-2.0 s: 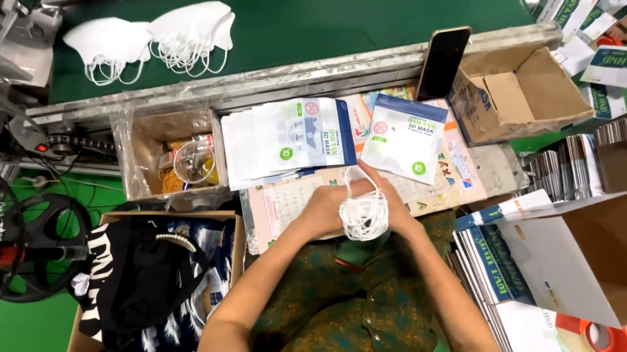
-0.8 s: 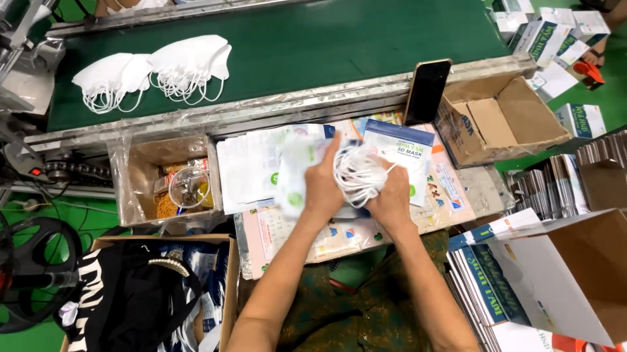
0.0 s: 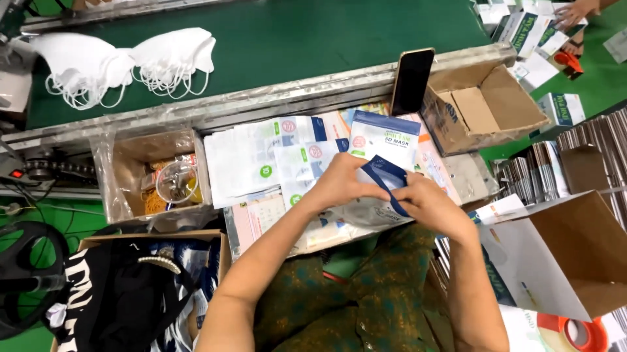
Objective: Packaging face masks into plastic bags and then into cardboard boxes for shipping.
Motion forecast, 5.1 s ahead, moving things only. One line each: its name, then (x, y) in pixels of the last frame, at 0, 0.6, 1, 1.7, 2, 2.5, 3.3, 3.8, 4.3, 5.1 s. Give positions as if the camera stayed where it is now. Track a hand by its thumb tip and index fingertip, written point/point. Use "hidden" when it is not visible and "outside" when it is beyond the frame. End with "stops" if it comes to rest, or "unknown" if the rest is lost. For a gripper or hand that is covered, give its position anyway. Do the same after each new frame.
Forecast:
stack of white masks: (173, 59) (173, 59) (173, 59) (368, 142) (430, 159) (373, 214) (370, 247) (425, 203) (359, 211) (373, 207)
white and blue mask pouch: (372, 196) (383, 160) (382, 134) (388, 141) stops
white and blue mask pouch: (307, 169) (307, 169) (307, 169) (307, 169) (307, 169) (307, 169) (307, 169) (294, 187) (296, 207) (361, 226)
left hand: (385, 197)/(384, 178) (363, 130)/(367, 136) (262, 59)/outside (350, 146)/(348, 125) (346, 191)/(344, 168) (356, 227)/(349, 203) (365, 246)/(377, 230) (339, 202)/(331, 198) (326, 212)/(329, 207) (373, 233)/(368, 183)
right hand: (397, 204)/(388, 195) (388, 180)/(429, 136) (388, 148)/(419, 112) (383, 153)/(389, 115) (441, 172)/(454, 156) (389, 213)/(428, 175) (363, 226)/(370, 183) (404, 217)/(424, 194) (349, 221)/(353, 203) (386, 231)/(384, 222)

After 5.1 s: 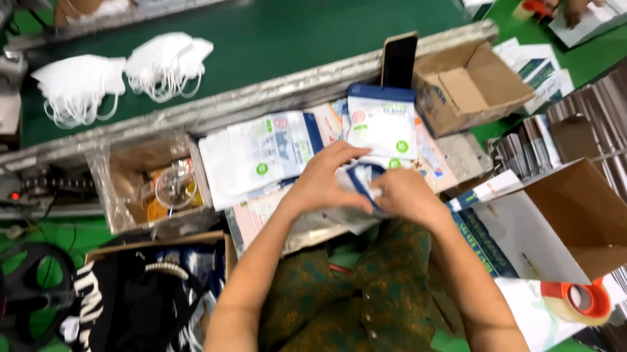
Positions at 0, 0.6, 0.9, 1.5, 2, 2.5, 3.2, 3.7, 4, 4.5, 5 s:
stack of white masks: (168, 65) (168, 65) (168, 65) (217, 27) (345, 127) (362, 166) (335, 191) (350, 182) (374, 165) (349, 146) hidden
white and blue mask pouch: (353, 198) (369, 181) (356, 147) (357, 104) (360, 116) stops
white and blue mask pouch: (276, 145) (276, 145) (276, 145) (276, 145) (276, 145) (276, 145) (276, 145) (276, 145) (269, 147) (292, 145) (357, 201)
left hand: (367, 206)/(358, 157) (381, 173)/(378, 166) (347, 119)/(352, 121) (245, 41)/(217, 24) (329, 125)/(334, 109) (337, 209)/(335, 175) (339, 214)/(318, 176) (342, 178)/(345, 164) (307, 132)/(298, 126) (303, 152)/(303, 139) (359, 186)/(348, 156)
right hand: (382, 205)/(380, 198) (386, 178)/(395, 172) (388, 156)/(409, 120) (368, 113)/(379, 80) (373, 123)/(373, 94) (374, 171)/(388, 152) (340, 206)/(337, 183) (348, 197)/(352, 171) (364, 178)/(376, 158) (334, 162)/(338, 149) (372, 196)/(366, 194)

